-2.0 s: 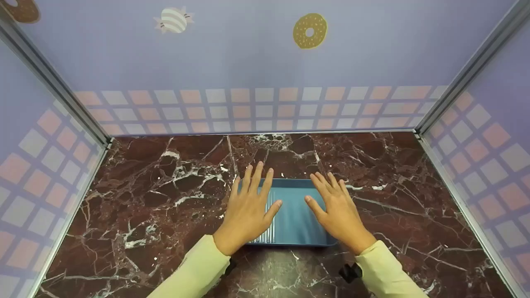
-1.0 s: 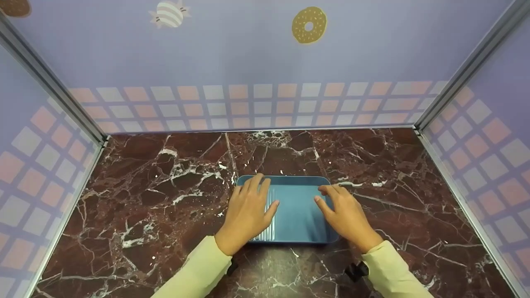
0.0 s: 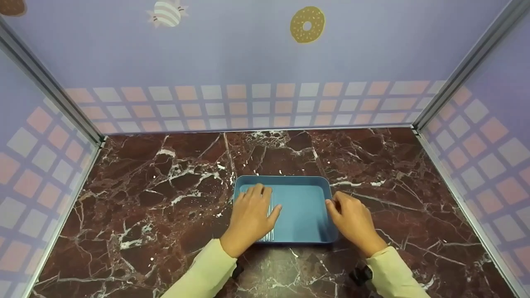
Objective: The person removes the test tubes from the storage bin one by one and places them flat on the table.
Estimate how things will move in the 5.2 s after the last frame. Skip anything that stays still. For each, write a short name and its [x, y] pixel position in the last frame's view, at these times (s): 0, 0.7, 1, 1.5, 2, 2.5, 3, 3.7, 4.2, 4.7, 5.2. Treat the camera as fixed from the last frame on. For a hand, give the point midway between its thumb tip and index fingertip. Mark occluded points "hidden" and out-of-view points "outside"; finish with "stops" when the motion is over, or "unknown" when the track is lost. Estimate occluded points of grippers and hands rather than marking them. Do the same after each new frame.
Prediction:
left hand: [272, 197] [272, 199] [272, 203] [272, 207] stops

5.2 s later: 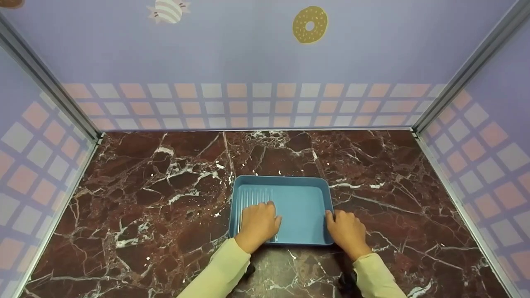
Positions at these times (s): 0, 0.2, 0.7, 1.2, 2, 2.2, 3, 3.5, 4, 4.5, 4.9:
clear test tube: [274, 213] [274, 213] [275, 213] [277, 212] [278, 212] [278, 212] [278, 213] [278, 211] [274, 209] [267, 208] [261, 206]
left hand: [272, 211] [273, 212] [273, 215] [271, 215] [270, 215] [271, 215] [270, 216] [270, 215] [267, 214] [262, 209] [257, 206]

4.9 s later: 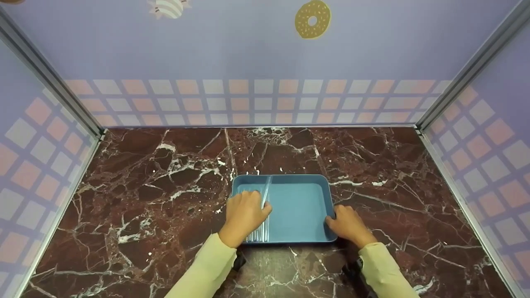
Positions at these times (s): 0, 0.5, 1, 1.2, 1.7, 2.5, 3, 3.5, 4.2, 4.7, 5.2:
clear test tube: [263, 203] [256, 202] [250, 202] [248, 202] [242, 202] [237, 203] [233, 203] [231, 203] [228, 204] stops
left hand: [258, 203] [252, 202] [246, 203] [244, 204] [239, 204] [233, 206] [229, 205] [229, 207] [225, 208] stops

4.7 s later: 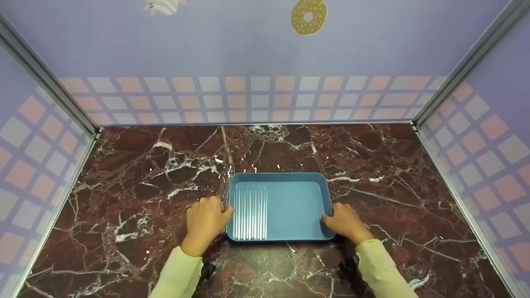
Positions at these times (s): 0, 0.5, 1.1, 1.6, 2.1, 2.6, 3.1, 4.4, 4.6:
clear test tube: [224, 202] [224, 204] [222, 205] [221, 206] [220, 208] stops

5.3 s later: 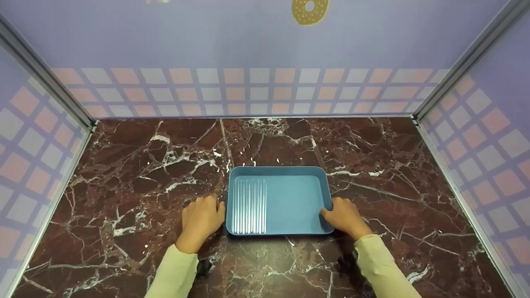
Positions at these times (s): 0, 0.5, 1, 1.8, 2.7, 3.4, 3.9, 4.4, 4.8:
left hand: [216, 203] [216, 203] [216, 202] [218, 201] [221, 201] [225, 202] [226, 202] [229, 204] [232, 205]

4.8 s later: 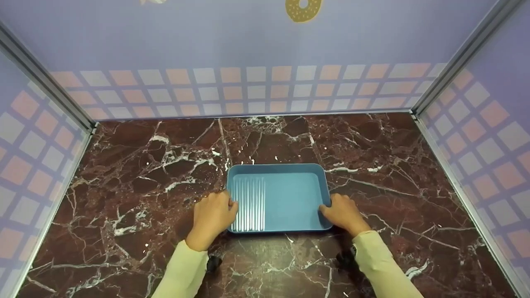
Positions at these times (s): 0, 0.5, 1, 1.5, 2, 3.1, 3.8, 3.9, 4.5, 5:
left hand: [230, 202] [233, 203] [235, 203] [238, 203] [240, 203] [245, 204] [249, 205] [249, 205] [251, 205] [253, 205]

